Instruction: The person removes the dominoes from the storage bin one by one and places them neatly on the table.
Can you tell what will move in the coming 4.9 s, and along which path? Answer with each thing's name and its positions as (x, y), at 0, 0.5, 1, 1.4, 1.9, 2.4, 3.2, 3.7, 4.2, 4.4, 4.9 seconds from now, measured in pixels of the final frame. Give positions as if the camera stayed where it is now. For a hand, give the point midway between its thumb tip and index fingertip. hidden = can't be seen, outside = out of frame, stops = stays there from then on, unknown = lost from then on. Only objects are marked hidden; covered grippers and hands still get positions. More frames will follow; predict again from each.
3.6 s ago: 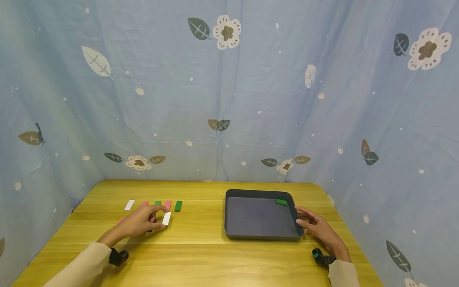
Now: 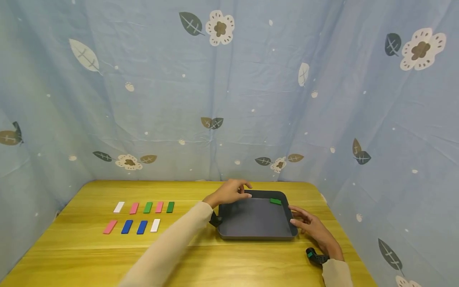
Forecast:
left hand: (250, 193) (260, 195) (267, 199) (270, 203) (271, 205) stops

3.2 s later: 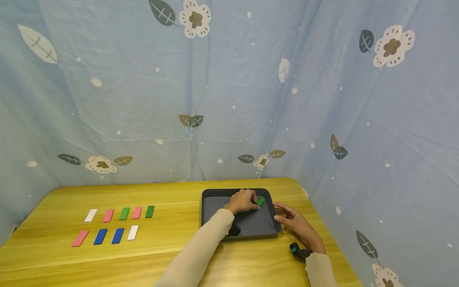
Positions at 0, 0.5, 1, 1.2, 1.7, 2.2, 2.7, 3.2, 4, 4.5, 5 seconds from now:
green domino: (261, 201) (262, 201) (262, 202) (262, 202) (260, 202) (252, 197) (242, 194) (226, 197) (196, 209) (173, 217) (154, 222)
left hand: (256, 206) (258, 203) (260, 202) (260, 203) (258, 203) (251, 198) (241, 195) (225, 199) (193, 210) (171, 219) (152, 223)

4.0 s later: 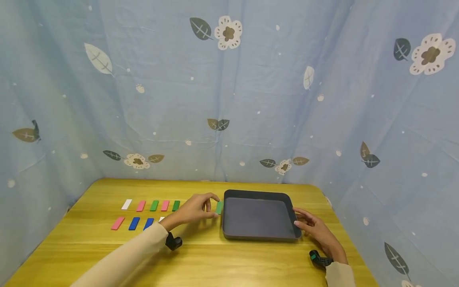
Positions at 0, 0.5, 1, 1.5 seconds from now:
green domino: (219, 207) (198, 213) (181, 217) (174, 221)
left hand: (216, 209) (196, 215) (179, 217) (172, 222)

